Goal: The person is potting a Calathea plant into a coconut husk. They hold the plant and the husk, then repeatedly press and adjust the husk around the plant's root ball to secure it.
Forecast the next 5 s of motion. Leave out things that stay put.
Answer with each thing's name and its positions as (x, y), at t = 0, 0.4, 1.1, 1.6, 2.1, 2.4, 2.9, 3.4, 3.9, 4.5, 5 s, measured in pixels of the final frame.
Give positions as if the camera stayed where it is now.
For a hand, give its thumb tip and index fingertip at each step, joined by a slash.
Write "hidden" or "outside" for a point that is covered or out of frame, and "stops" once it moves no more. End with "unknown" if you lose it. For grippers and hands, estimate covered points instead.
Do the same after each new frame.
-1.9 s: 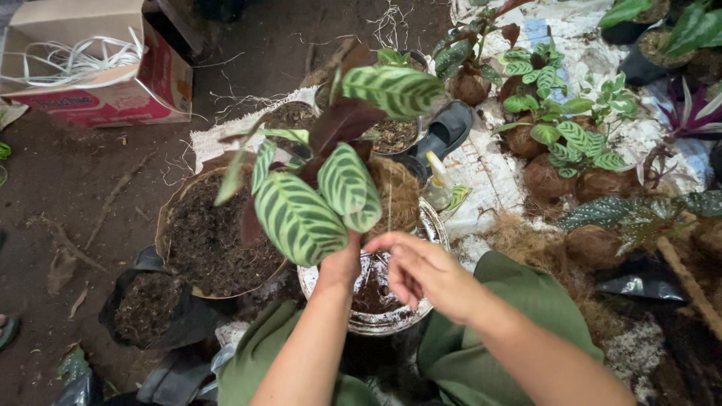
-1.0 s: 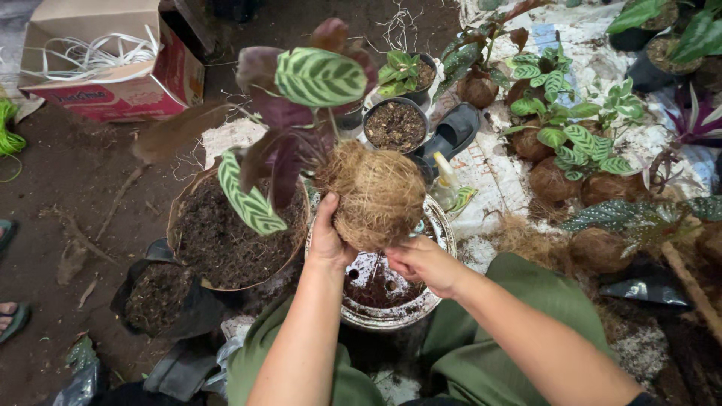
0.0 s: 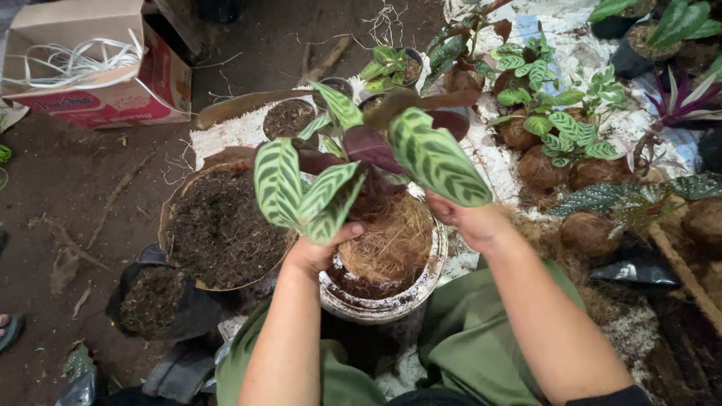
striped Calathea plant with coconut-fibre root ball: (381, 226) (388, 216) (383, 208) (380, 207) (360, 194) (362, 199) (389, 223) (391, 237) (385, 194) (392, 220) (390, 217)
left hand: (359, 231)/(351, 192) (367, 217)/(367, 201) (371, 204)/(374, 198) (380, 211)/(360, 188) (335, 195)/(324, 172) (332, 202)/(328, 175) (390, 226)/(374, 196) (376, 219)/(375, 203) (405, 225)/(344, 177) (357, 200)/(358, 188) (341, 199)/(349, 185)
right hand: (440, 186)/(435, 196) (426, 199)/(419, 192) (403, 219)/(405, 223) (394, 217)/(401, 222) (371, 249)/(368, 276) (380, 254)/(373, 238) (394, 246)/(391, 176) (385, 239)/(388, 192) (391, 188)/(403, 165) (392, 249)/(398, 201) (389, 213)/(400, 184)

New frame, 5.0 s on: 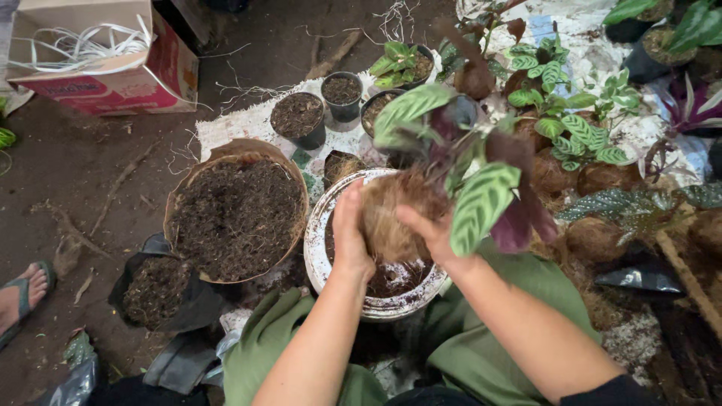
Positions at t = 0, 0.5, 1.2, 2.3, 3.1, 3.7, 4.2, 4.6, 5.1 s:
striped Calathea plant with coconut-fibre root ball: (400, 214) (398, 224) (406, 208) (405, 224) (410, 221) (409, 233) (409, 219) (407, 215) (400, 213)
left hand: (353, 194)/(360, 181) (364, 196)/(381, 190) (380, 197)/(375, 177) (372, 192)/(392, 187) (380, 196)/(381, 183) (377, 202)/(391, 198) (376, 194)/(386, 185) (362, 188)/(389, 186) (349, 192)/(381, 186)
right hand: (401, 210)/(411, 181) (419, 224)/(421, 160) (405, 212)/(420, 158) (421, 221)/(417, 166) (431, 190)/(423, 169) (431, 201)/(406, 190) (413, 185)/(401, 164) (430, 177)/(425, 154) (409, 208)/(432, 171)

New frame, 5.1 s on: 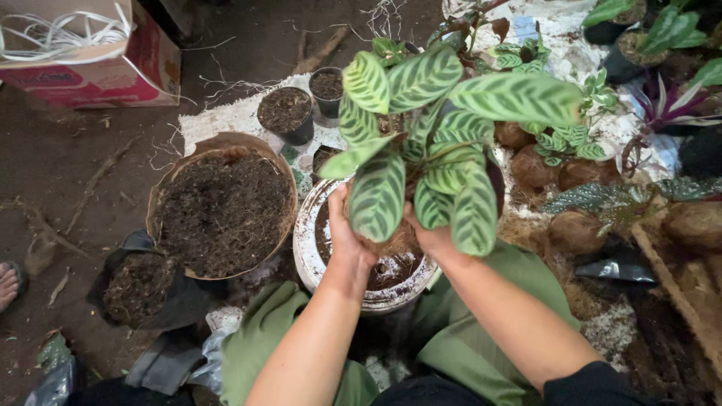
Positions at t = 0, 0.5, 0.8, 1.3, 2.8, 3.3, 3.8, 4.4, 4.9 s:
striped Calathea plant with coconut-fibre root ball: (393, 208) (386, 196) (382, 196) (380, 182) (389, 196) (374, 206) (380, 195) (375, 205) (386, 204)
left hand: (341, 187)/(373, 181) (338, 170)/(372, 158) (332, 183)/(366, 162) (334, 177)/(368, 166) (334, 186)/(375, 173) (321, 198)/(352, 179) (340, 184)/(350, 169) (332, 183)/(344, 172) (343, 181)/(354, 166)
right hand: (401, 203)/(424, 166) (405, 184)/(400, 159) (370, 201)/(389, 164) (364, 210)/(419, 156) (434, 155)/(417, 143) (387, 207)/(384, 181) (414, 162)/(409, 145) (401, 184)/(394, 167) (440, 155)/(397, 152)

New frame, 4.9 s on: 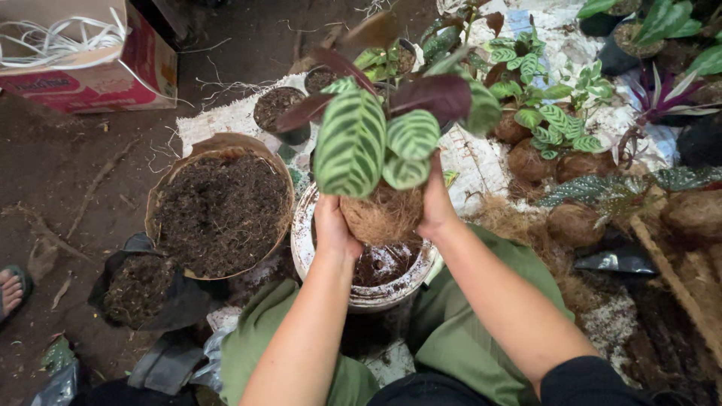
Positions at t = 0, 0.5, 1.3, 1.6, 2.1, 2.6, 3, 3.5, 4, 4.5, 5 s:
striped Calathea plant with coconut-fibre root ball: (381, 198) (381, 203) (383, 197) (386, 200) (392, 204) (402, 204) (370, 194) (325, 219) (338, 230) (358, 209) (349, 191)
left hand: (337, 176)/(349, 161) (333, 181)/(362, 170) (359, 176)/(359, 165) (372, 183)/(359, 168) (357, 186)/(357, 174) (369, 211)/(356, 184) (310, 219)/(345, 181) (262, 253)/(299, 202) (290, 253)/(317, 213) (341, 243)/(309, 212) (319, 215)/(314, 189)
right hand: (435, 147)/(392, 146) (428, 155)/(399, 148) (375, 202)/(382, 165) (387, 200)/(386, 170) (395, 200)/(397, 159) (413, 233)/(419, 166) (398, 301)/(402, 195) (427, 295)/(428, 292) (419, 370)/(439, 378) (340, 356)/(365, 372) (297, 331)/(330, 344)

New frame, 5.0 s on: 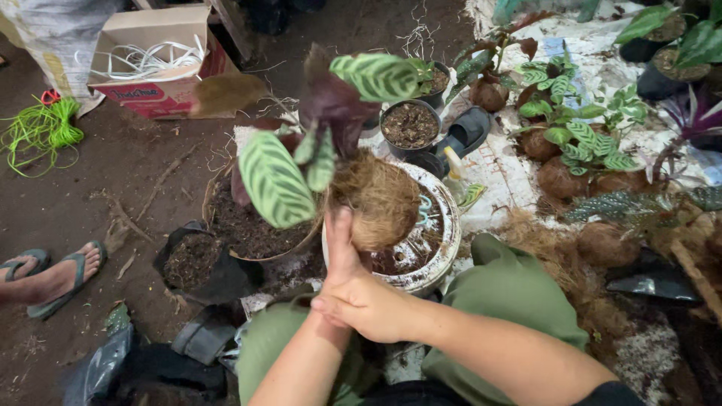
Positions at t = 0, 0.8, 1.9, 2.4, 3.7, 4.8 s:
striped Calathea plant with coconut-fibre root ball: (372, 198) (355, 227) (374, 204) (383, 204) (363, 222) (389, 250)
left hand: (345, 216)/(342, 197) (310, 221)/(345, 213) (362, 210)/(342, 191) (370, 214)/(363, 198) (326, 217)/(338, 193) (368, 238)/(376, 228)
right hand: (318, 306)/(345, 324) (399, 209)/(403, 224) (388, 215)/(384, 230) (387, 213)/(397, 221) (427, 182)/(438, 198) (420, 210)/(405, 212)

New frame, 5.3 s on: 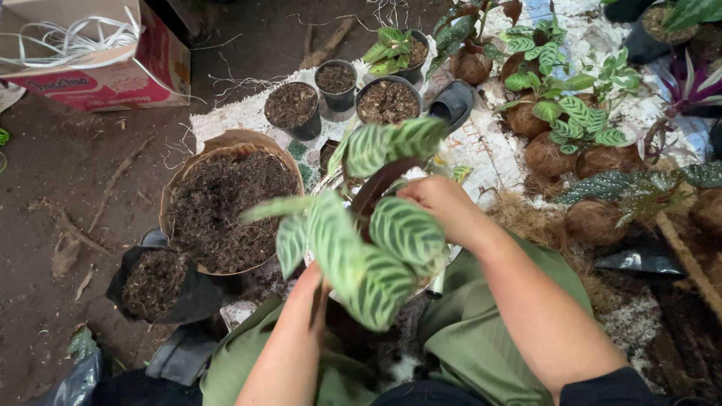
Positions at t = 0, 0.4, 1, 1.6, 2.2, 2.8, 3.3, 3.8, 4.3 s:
striped Calathea plant with coconut-fibre root ball: (378, 250) (376, 237) (336, 196) (334, 200) (362, 255) (372, 245) (369, 233) (369, 231) (334, 209)
left hand: (367, 239)/(375, 228) (366, 224)/(365, 206) (316, 201)/(311, 188) (301, 206)/(312, 180) (293, 237)/(297, 210) (357, 250)/(360, 234) (343, 228)/(348, 214) (364, 221)/(355, 207) (294, 197)/(312, 184)
right hand: (401, 209)/(399, 206) (402, 220)/(412, 213) (348, 287)/(352, 308) (371, 244)/(379, 249) (414, 186)/(430, 200) (393, 226)/(385, 215) (392, 228)/(384, 217) (388, 238)/(397, 253) (359, 264)/(371, 284)

